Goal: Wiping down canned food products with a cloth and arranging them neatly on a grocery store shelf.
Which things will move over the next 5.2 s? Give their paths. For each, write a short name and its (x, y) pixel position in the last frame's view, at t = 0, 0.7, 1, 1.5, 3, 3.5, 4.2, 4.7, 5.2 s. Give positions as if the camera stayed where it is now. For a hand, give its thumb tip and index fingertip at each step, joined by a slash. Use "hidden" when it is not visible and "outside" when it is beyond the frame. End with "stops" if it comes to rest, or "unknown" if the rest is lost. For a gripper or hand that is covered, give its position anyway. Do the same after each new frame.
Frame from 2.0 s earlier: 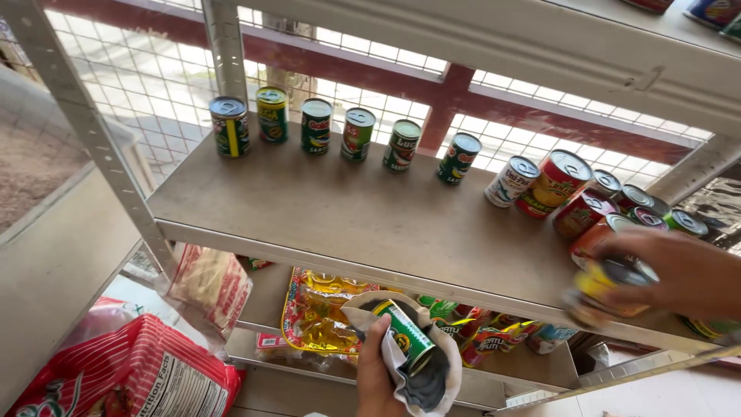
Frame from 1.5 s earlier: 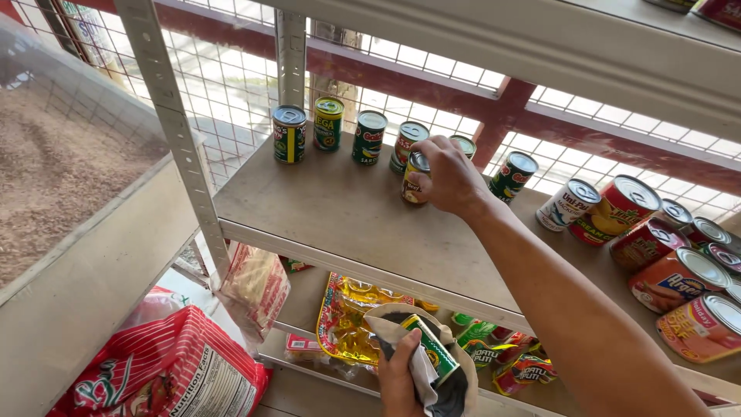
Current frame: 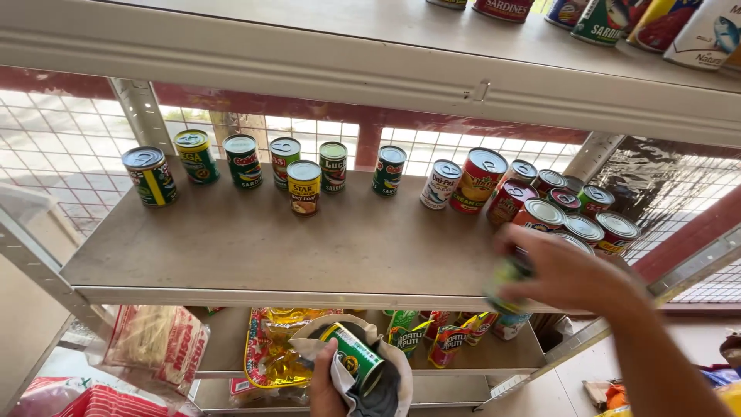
green Mega sardines can: (352, 354) (353, 358) (356, 357) (367, 363) hidden hidden (390, 358) (369, 353) (358, 346)
gray and beige cloth: (377, 387) (379, 379) (386, 377) (338, 347) hidden hidden (377, 352) (351, 348) (338, 343)
green can with pink lid: (509, 281) (361, 193) stops
green can with pink lid: (563, 203) (563, 203) (563, 203) (555, 200) (406, 202) stops
green 555 sardines can: (594, 203) (594, 203) (594, 203) (594, 203) (594, 203) (594, 203) (596, 161) (246, 217) (206, 192)
right hand: (505, 290)/(505, 253) (375, 203)/(379, 161) (597, 232)/(577, 204) (546, 205)/(555, 187) (437, 191)/(449, 148) (461, 180)/(484, 142) (591, 166)/(606, 146) (250, 223)/(231, 182) (218, 201)/(206, 154)

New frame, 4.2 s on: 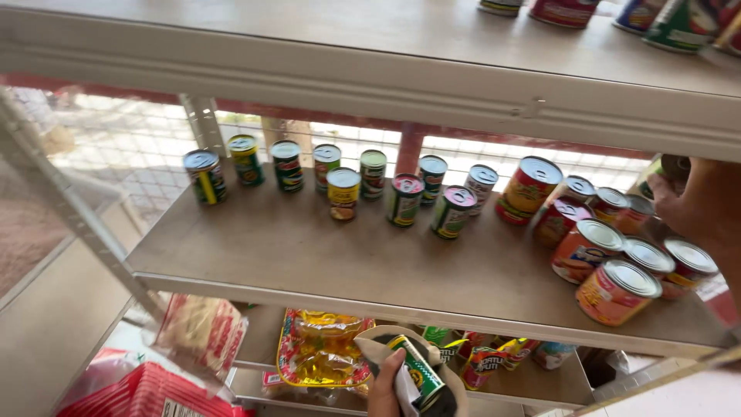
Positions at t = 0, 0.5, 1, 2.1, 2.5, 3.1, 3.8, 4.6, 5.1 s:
green Mega sardines can: (417, 370) (395, 362) (384, 353) (460, 404) (479, 398) (465, 411) (391, 378) (421, 403) (512, 401)
gray and beige cloth: (403, 361) (378, 355) (364, 349) (436, 401) (429, 403) outside outside (399, 403) (419, 386)
green 555 sardines can: (662, 176) (281, 219) (250, 190) stops
wide pink and orange can: (616, 293) (616, 293) (616, 293) (616, 293) (616, 293) (616, 293) (575, 290) (490, 219) (490, 219)
left hand: (397, 357)/(415, 349) (370, 351)/(372, 340) (361, 343)/(366, 334) (461, 402)/(443, 369) (428, 373)/(432, 369) (453, 412)/(455, 390) (369, 366)/(386, 354) (395, 371)/(403, 365) (416, 389)/(411, 375)
right hand: (656, 182)/(676, 160) (286, 224)/(271, 184) (258, 201)/(250, 156) outside/(475, 372) outside/(487, 361) outside/(469, 370) (561, 294)/(590, 276) outside/(451, 353) outside/(519, 369)

